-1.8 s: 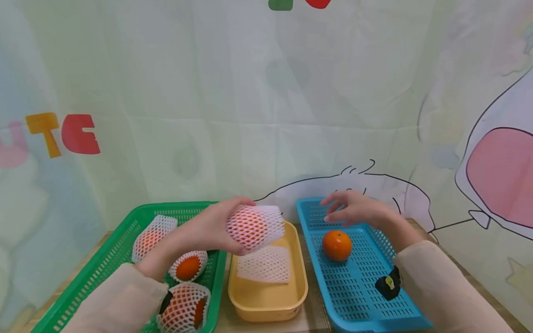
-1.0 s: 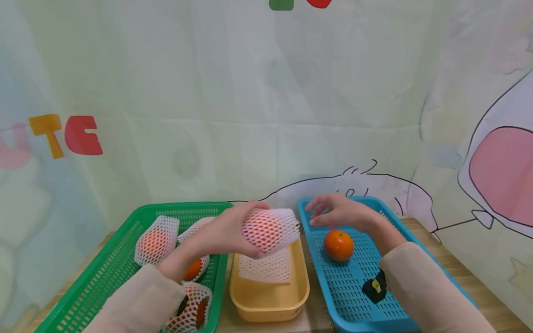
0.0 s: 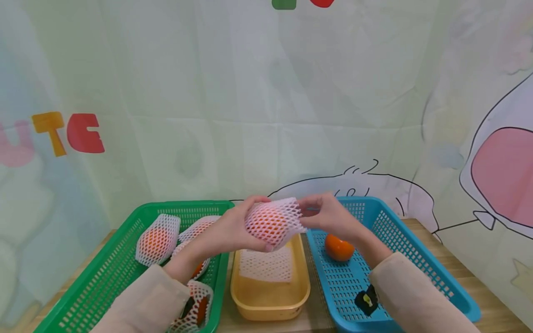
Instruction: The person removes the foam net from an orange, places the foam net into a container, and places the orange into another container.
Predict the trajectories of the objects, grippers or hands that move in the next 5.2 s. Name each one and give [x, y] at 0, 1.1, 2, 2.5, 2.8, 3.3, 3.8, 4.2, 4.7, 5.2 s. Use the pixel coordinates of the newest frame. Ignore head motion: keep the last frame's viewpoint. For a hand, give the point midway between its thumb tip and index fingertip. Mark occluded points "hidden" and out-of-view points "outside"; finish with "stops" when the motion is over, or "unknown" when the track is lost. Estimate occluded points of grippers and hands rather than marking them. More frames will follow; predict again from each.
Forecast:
orange: [266, 224] [282, 220] [300, 213] [322, 207] [333, 202] [354, 210] [365, 218] [366, 231] [370, 250] [371, 254]
white foam net: [275, 222] [280, 219] [284, 215] [281, 211] [285, 210] [293, 209] [281, 219] [280, 244] [278, 248] [272, 247]
left hand: [263, 221] [267, 213] [258, 215] [257, 207] [261, 206] [267, 205] [257, 216] [259, 251] [261, 251] [265, 241]
right hand: [279, 214] [273, 214] [290, 205] [310, 202] [323, 196] [342, 203] [353, 211] [352, 226] [352, 246] [348, 240]

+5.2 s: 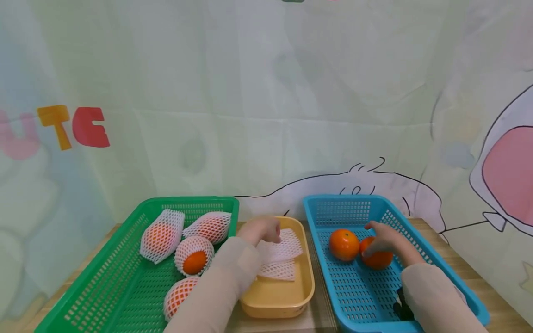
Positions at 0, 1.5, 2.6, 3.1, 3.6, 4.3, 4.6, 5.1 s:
large dark orange: [180, 298] [180, 298] [180, 298] [194, 304] [194, 305] [197, 306] [196, 306] [192, 298]
white foam net: [180, 298] [180, 298] [180, 298] [194, 304] [198, 305] [200, 306] [200, 306] [197, 299]
left hand: [269, 239] [210, 242] [187, 292] [187, 298] [191, 300] [190, 302] [188, 303] [186, 294]
right hand: [353, 239] [376, 223] [420, 255] unknown

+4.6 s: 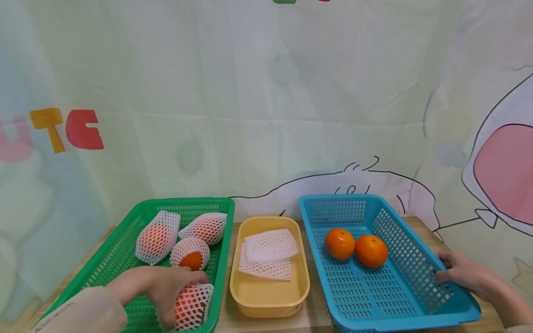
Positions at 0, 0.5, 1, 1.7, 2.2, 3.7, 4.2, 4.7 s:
large dark orange: [190, 306] [186, 298] [185, 283] [179, 257] [176, 245] [204, 233] [211, 235] [219, 234]
white foam net: [193, 306] [191, 299] [191, 285] [187, 258] [186, 246] [213, 234] [221, 235] [227, 235]
left hand: [184, 304] [182, 295] [181, 282] [178, 256] [177, 245] [205, 234] [211, 234] [218, 234]

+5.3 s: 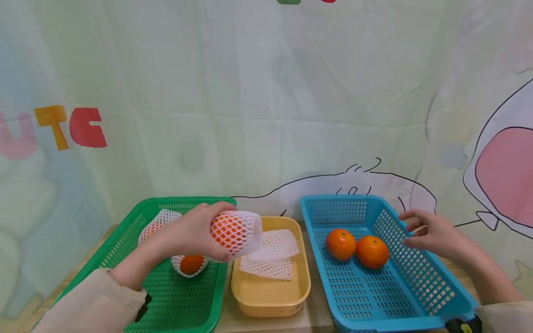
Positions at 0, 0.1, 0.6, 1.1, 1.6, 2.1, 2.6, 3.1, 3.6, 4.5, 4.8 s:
large dark orange: [228, 233] [230, 232] [240, 234] [250, 236] [258, 236] [262, 236] [269, 236] [272, 228] [281, 229] [290, 228] [298, 222]
white foam net: [236, 234] [238, 233] [248, 235] [258, 237] [268, 237] [271, 237] [277, 235] [276, 228] [277, 230] [275, 230] [270, 230]
left hand: [227, 232] [229, 231] [237, 233] [247, 234] [256, 235] [261, 235] [268, 233] [270, 222] [271, 222] [261, 224] [254, 222]
right hand: [387, 229] [384, 228] [366, 223] [348, 217] [324, 217] [301, 227] [284, 229] [277, 226] [272, 228] [282, 221] [286, 216]

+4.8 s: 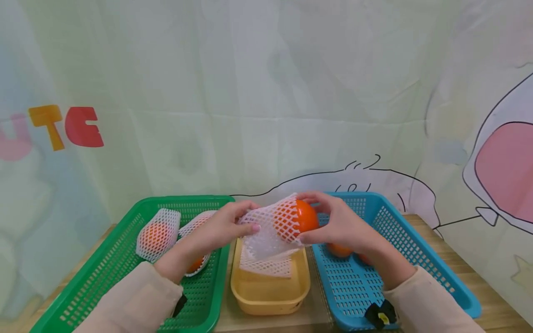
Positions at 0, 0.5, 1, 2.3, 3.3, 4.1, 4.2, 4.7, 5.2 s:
large dark orange: [297, 220] [313, 216] [329, 219] [339, 267] stops
white foam net: [270, 228] [269, 229] [274, 240] [272, 283] stops
left hand: [253, 221] [248, 221] [258, 228] [256, 271] [233, 233] [192, 229] [187, 227] [165, 222] [152, 223]
right hand: [286, 215] [301, 210] [314, 217] [319, 266] [320, 249] [360, 230] [369, 232] [394, 245] [408, 251]

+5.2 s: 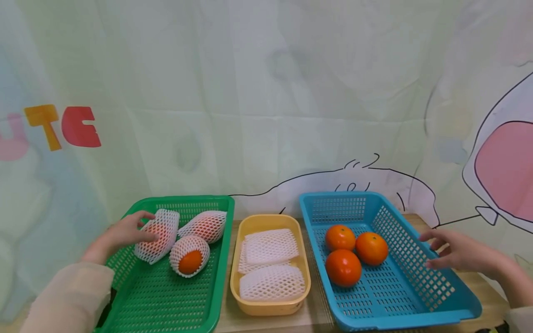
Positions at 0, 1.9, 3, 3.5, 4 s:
orange wrapped in white foam net: [157, 236] [162, 231] [157, 223] [160, 215] [173, 212]
left hand: [150, 224] [151, 235] [145, 222] [150, 215] [166, 211]
right hand: [408, 249] [418, 261] [418, 261] unknown

